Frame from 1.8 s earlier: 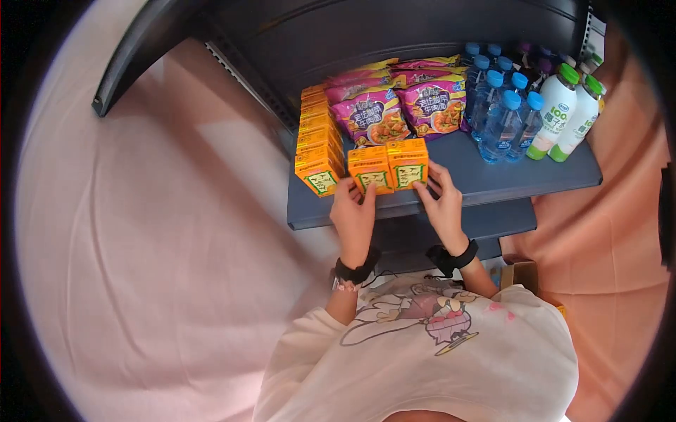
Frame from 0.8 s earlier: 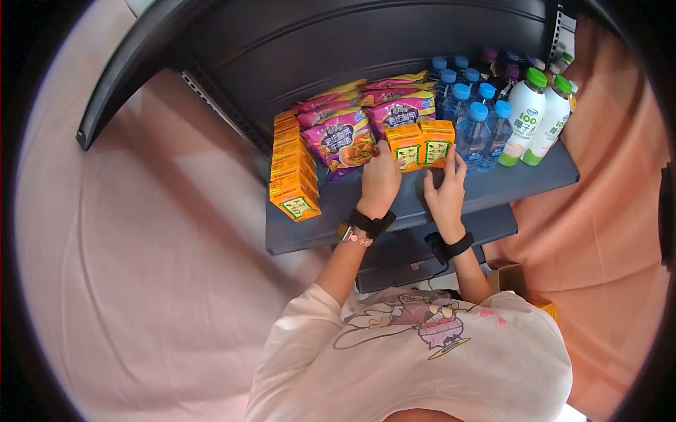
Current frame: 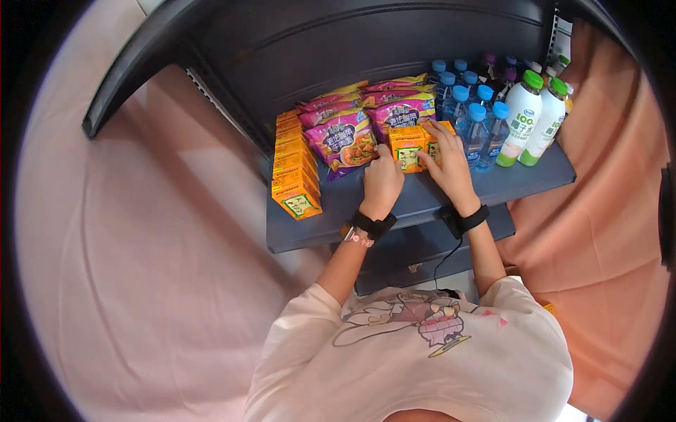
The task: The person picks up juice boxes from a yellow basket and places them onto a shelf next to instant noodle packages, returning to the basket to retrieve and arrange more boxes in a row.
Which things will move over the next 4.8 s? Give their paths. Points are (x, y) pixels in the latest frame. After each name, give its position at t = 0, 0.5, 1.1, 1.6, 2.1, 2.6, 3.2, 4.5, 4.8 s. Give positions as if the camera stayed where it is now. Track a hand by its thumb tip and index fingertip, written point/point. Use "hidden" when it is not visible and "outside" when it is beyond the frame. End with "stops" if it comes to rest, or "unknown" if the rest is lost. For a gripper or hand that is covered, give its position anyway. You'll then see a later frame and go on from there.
orange juice box: (297, 199) (297, 199) (297, 199) (300, 200) (362, 167) (374, 155) stops
orange juice box: (294, 178) (294, 178) (294, 178) (294, 178) (294, 178) (294, 178) (296, 180) (342, 164) (342, 164)
left hand: (399, 162)/(388, 157) (400, 160)/(386, 152) (358, 169)/(344, 153) (303, 207)/(289, 203) (359, 180)/(345, 177) (369, 165)/(354, 161) (288, 180)/(263, 180) (344, 175)/(327, 164) (344, 173)/(328, 164)
right hand: (422, 153)/(429, 125) (423, 146)/(431, 129) (430, 151)/(435, 136) (319, 224)/(320, 183) (376, 190)/(378, 160) (395, 148)/(395, 125) (369, 174)/(367, 155) (357, 158)/(367, 143) (352, 158)/(354, 138)

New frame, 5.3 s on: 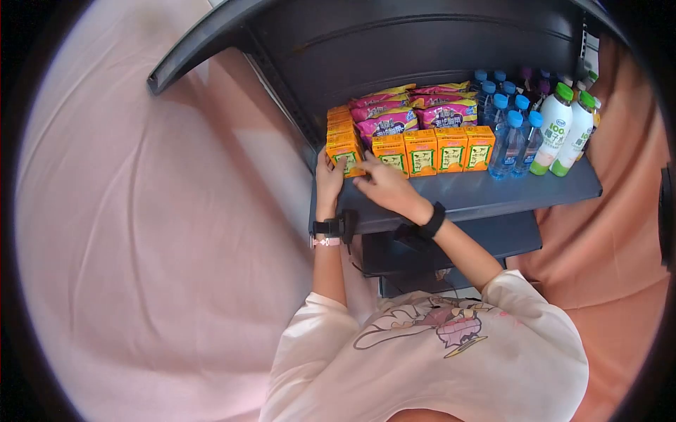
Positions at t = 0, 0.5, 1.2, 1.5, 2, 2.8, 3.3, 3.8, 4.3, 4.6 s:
orange juice box: (345, 155) (352, 157) (359, 161) stops
left hand: (342, 156)/(331, 144) (349, 164)/(347, 157) (354, 165)/(352, 157) (322, 144)/(315, 138) (333, 115)/(340, 110) (329, 114)/(342, 115) (334, 116)/(350, 120) (323, 124)/(339, 127) (399, 160)/(332, 150) (382, 168)/(327, 147)
right hand: (359, 178)/(356, 163) (359, 193)/(357, 178) (385, 191)/(378, 184) (425, 193)/(419, 188) (448, 191)/(446, 188) (449, 191)/(446, 185) (451, 180)/(481, 150) (443, 185)/(469, 151) unknown

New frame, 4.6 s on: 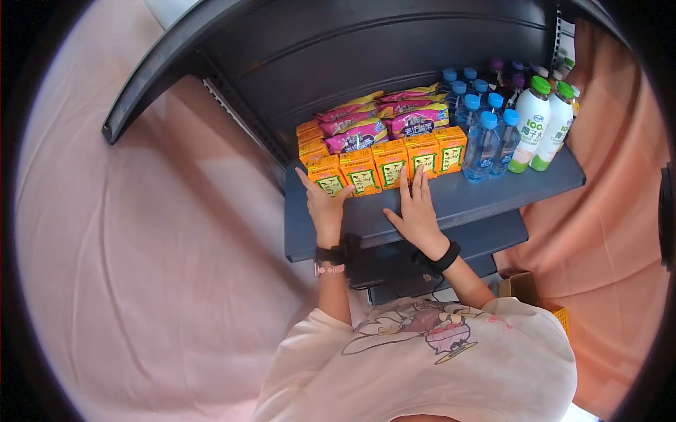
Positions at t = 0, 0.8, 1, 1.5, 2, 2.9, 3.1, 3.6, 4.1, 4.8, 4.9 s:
orange juice box: (314, 152) (314, 152) (314, 152) (314, 152) (315, 155) (304, 169) (305, 168) (305, 178) stops
left hand: (354, 185)/(295, 170) (353, 186)/(315, 187) (351, 188)/(314, 188) (298, 170)/(284, 153) (306, 165)/(299, 156) (307, 177)/(291, 168) (304, 178)/(290, 169) (312, 141)/(305, 131) (317, 145)/(303, 135) (321, 143)/(319, 133) (322, 142)/(318, 132)
right hand: (386, 211)/(406, 168) (366, 220)/(379, 180) (364, 218)/(378, 180) (366, 219)/(378, 183) (367, 218)/(377, 185) (320, 179)/(320, 156) (321, 180)/(323, 157) (307, 188)/(301, 164) stops

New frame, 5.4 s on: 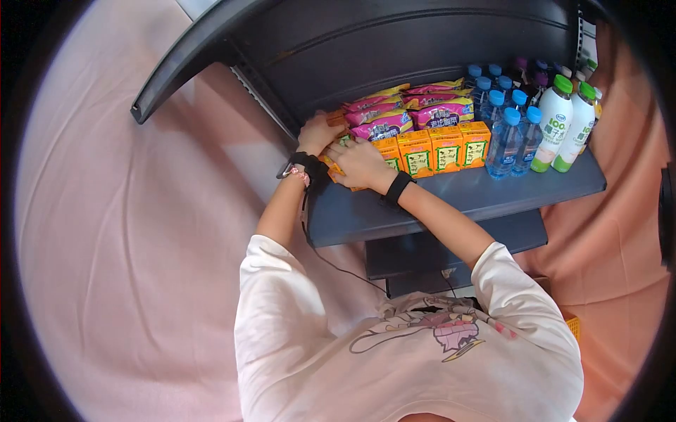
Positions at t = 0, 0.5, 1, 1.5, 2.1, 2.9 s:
orange juice box: (334, 165) (337, 163) (332, 155) (339, 142) stops
left hand: (345, 126)/(326, 119) (343, 133)/(317, 124) (333, 149)/(324, 137) (320, 135)/(333, 133) (321, 121)/(341, 121) (316, 125)/(339, 128)
right hand: (336, 174)/(332, 154) (345, 186)/(337, 175) (395, 204)/(391, 195) (349, 199)/(344, 180) (410, 186)/(409, 182) (456, 165)/(456, 162)

